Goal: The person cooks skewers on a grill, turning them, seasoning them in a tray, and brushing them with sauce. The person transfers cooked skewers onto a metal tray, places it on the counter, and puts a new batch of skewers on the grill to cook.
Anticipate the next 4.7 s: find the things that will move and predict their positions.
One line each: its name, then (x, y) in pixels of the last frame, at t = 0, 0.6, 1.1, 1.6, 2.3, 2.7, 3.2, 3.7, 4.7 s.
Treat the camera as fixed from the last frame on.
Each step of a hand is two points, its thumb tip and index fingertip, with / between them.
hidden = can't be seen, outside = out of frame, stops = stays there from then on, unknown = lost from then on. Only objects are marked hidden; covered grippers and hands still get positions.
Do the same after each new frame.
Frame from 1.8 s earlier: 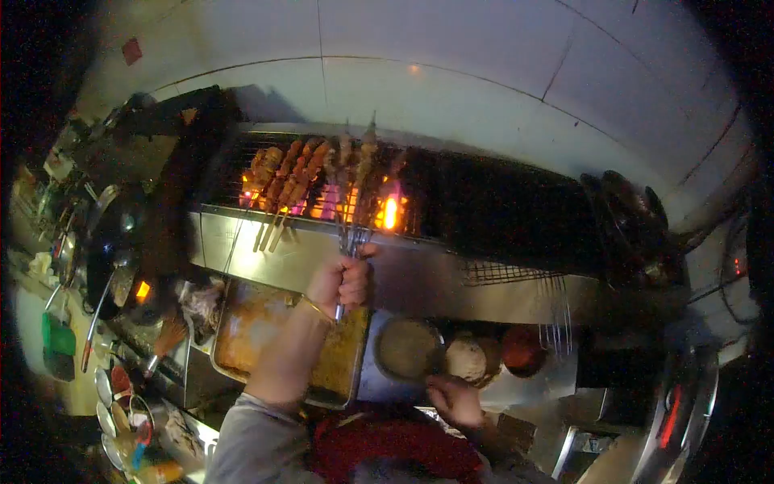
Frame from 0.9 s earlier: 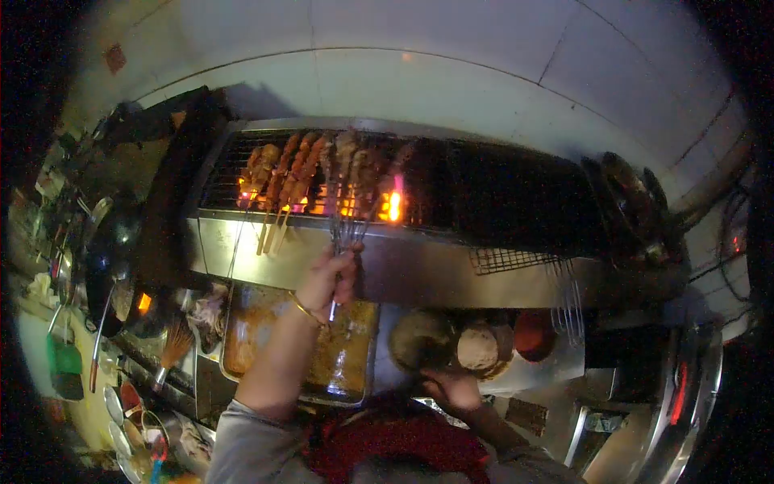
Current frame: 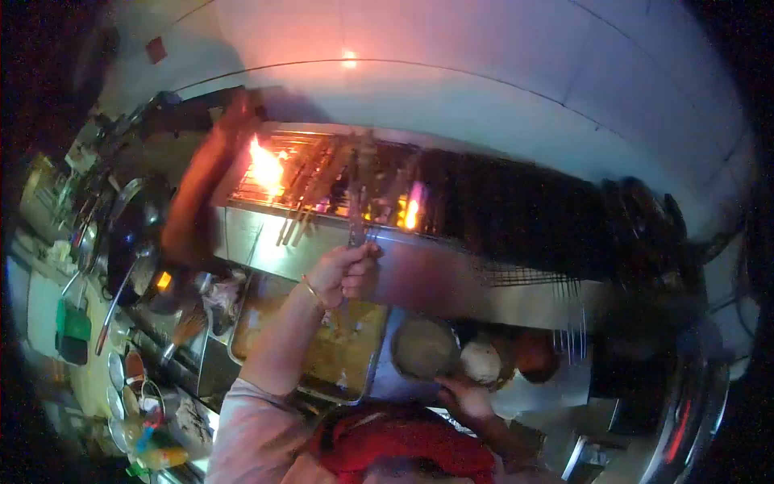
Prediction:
bunch of meat skewers on flat metal sticks: (365, 172) (371, 178) (371, 178) (371, 178) (371, 178) (367, 162) (361, 170) (382, 148) (370, 174)
bunch of red sausage skewers on wooden sticks: (317, 178) (317, 178) (321, 172) (322, 169) (326, 170) (322, 163) (320, 175) (318, 172) (324, 177)
left hand: (364, 246)/(373, 252) (315, 266)/(322, 268) (300, 228)/(284, 226) (295, 212)/(301, 223) (310, 214)/(319, 227) (286, 208)/(305, 212) (293, 220)/(312, 223) (307, 223)/(312, 230) (259, 243)/(253, 222)
right hand: (442, 397)/(443, 385) (433, 396)/(434, 381) (440, 398)/(436, 385) (437, 399)/(435, 386) (362, 279)/(353, 274) (327, 243)/(329, 243) (333, 253)/(331, 248) (336, 244)/(343, 236) (432, 370)/(432, 363)

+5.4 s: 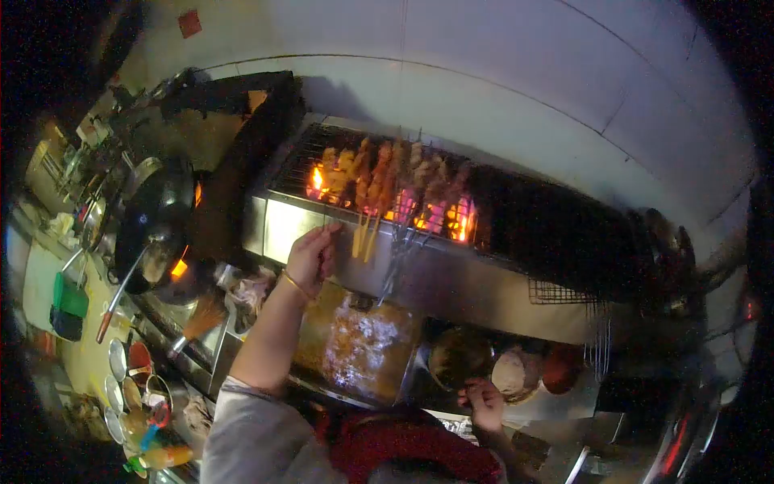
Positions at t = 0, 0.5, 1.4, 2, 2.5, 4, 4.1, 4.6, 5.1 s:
bunch of thin wire skewers with golden chunks: (340, 169) (324, 158) (240, 320) (251, 316) (354, 353) (380, 356) (391, 355) (382, 352) (376, 352)
left hand: (330, 234)/(339, 227) (320, 212)/(329, 217) (286, 362)/(291, 364) (287, 363)/(291, 360) (350, 403)/(357, 400) (371, 416)/(379, 405) (374, 411)/(381, 409) (377, 407)/(381, 404) (377, 413)/(379, 405)
right hand: (474, 387)/(469, 385) (464, 392)/(459, 386) (336, 338)/(345, 306) (378, 414)/(380, 403) (359, 335)/(359, 328) (395, 363)/(395, 341) (422, 364)/(428, 341) (547, 364)/(552, 358) (419, 348)/(416, 344)

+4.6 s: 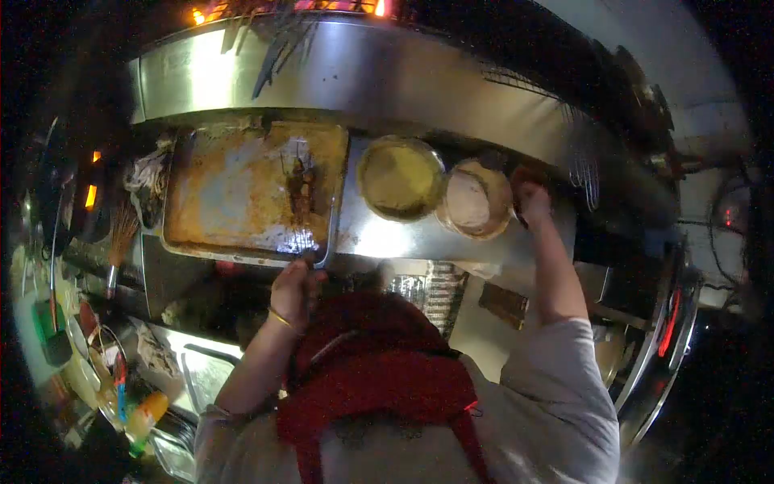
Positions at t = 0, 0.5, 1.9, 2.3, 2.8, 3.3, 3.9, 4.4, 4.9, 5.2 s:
bunch of red sausage skewers on wooden sticks: outside outside outside outside outside (128, 407) (215, 418) (218, 418) hidden hidden
bunch of thin wire skewers with golden chunks: (300, 185) (290, 189) (144, 146) (166, 6) (90, 43) (144, 463) (231, 448) (229, 440) (431, 258) (614, 34)
left hand: (305, 261)/(312, 257) (308, 270)/(310, 258) (155, 221)/(159, 204) (201, 32)/(225, 53) (120, 91)/(135, 78) (198, 451)/(194, 443) (259, 434)/(259, 429) (266, 429)/(261, 429) unknown
right hand: (517, 192)/(521, 186) (336, 159)/(334, 158) (612, 176)/(608, 165) (297, 36)/(285, 51) (277, 21)/(275, 30) (258, 31)/(242, 46) (263, 349)/(267, 341) (317, 337)/(313, 338) unknown

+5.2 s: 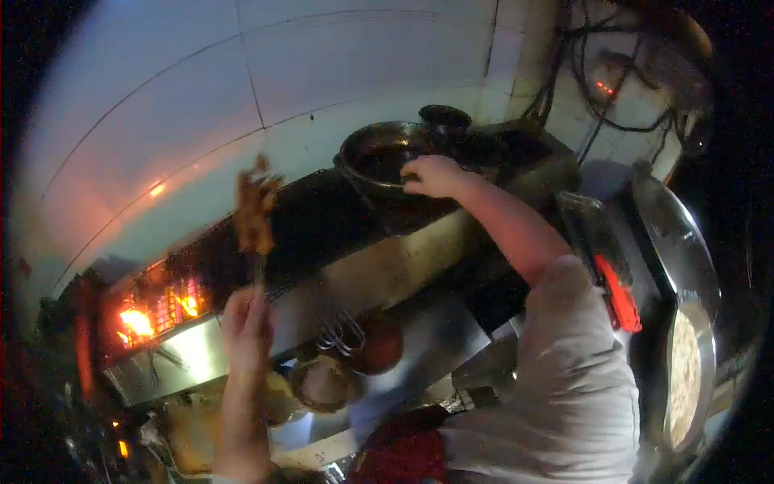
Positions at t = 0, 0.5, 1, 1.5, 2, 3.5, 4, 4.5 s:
bunch of meat skewers on flat metal sticks: (175, 288) (175, 288) (175, 288) (175, 288) (175, 288) (122, 284) (149, 296) (145, 299)
bunch of thin wire skewers with golden chunks: (255, 212) (374, 150) (387, 151) (395, 143) (81, 311) (114, 320) stops
sauce brush: hidden (437, 148) (403, 113) (397, 92) hidden hidden hidden hidden
left hand: (258, 304)/(257, 300) (356, 191)/(358, 194) (368, 183)/(370, 189) (378, 179)/(380, 182) (110, 358)/(110, 352) (144, 364)/(148, 360) (155, 353)/(159, 346) (148, 354)/(154, 357)
right hand: (412, 184)/(406, 161) (451, 127)/(455, 129) (435, 87)/(435, 95) (432, 67)/(433, 71) (408, 176)/(390, 156) (261, 410)/(251, 403) (241, 423)/(235, 412) (179, 397)/(171, 374)

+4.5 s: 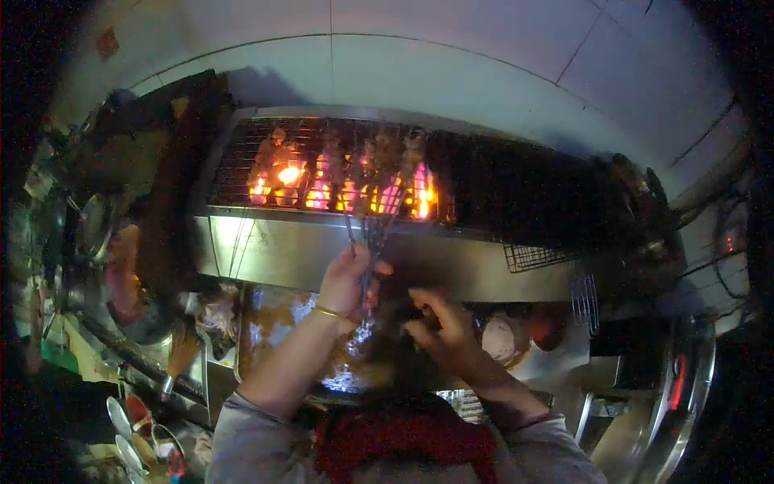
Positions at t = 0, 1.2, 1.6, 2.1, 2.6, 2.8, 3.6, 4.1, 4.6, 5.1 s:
bunch of thin wire skewers with golden chunks: (271, 160) (271, 160) (271, 160) (271, 160) (271, 160) (271, 160) (305, 164) (304, 171) (202, 224) (156, 421)
left hand: (367, 249)/(371, 255) (358, 242)/(363, 251) (314, 308)/(345, 318) (330, 303)/(334, 310) (332, 307)/(338, 314) (293, 319)/(295, 319) (288, 246)/(304, 239) (299, 245)/(309, 242) (231, 333)/(232, 333) (228, 483)/(226, 477)
right hand: (409, 332)/(415, 298) (377, 264)/(371, 257) (403, 311)/(397, 315) (417, 312)/(411, 315) (417, 318)/(410, 321) (425, 327)/(419, 329) (465, 342)/(458, 339) (453, 347)/(446, 347) (443, 347)/(436, 347) (390, 375)/(385, 375)

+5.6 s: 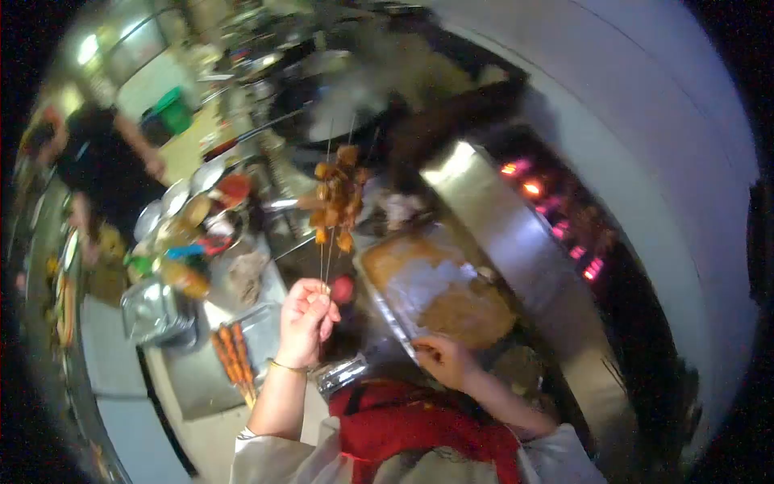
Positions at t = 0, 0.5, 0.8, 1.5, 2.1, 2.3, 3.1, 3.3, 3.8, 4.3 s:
bunch of meat skewers on flat metal sticks: (580, 230) (580, 230) (580, 230) (580, 230) (582, 225) (579, 221) (585, 213) (578, 212) stops
bunch of thin wire skewers with golden chunks: (337, 197) (530, 162) (525, 161) (522, 154) stops
left hand: (328, 293)/(328, 289) (512, 189)/(512, 192) (507, 198)/(510, 200) (502, 185)/(504, 189) (556, 289)/(543, 246) (551, 278)/(541, 251) (571, 261)/(576, 268) (567, 261)/(570, 265) (561, 261)/(561, 256) (553, 255)/(549, 254)
right hand: (419, 355)/(417, 345) (485, 387)/(488, 378) (479, 393)/(483, 383) (486, 401)/(489, 391) (507, 428)/(504, 417) (500, 433)/(498, 420) (520, 364)/(520, 356) (551, 327)/(550, 320) (565, 282)/(564, 282) (560, 273)/(552, 277)

